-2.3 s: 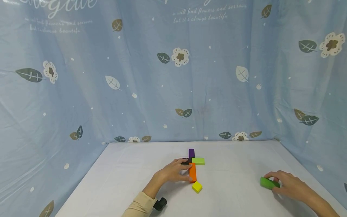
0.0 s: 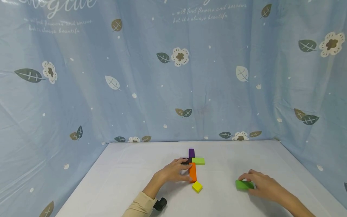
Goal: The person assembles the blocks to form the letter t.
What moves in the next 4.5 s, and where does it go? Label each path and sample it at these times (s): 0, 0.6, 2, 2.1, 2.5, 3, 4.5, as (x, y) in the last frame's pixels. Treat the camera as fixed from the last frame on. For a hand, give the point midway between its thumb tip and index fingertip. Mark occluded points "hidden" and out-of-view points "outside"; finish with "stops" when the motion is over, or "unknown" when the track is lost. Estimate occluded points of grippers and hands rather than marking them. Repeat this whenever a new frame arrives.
dark green rectangular block: (245, 185) (236, 186) (221, 187) (220, 187) (217, 188) (213, 190) (211, 190)
right hand: (244, 189) (235, 190) (221, 191) (220, 191) (215, 192) (211, 194) (210, 195)

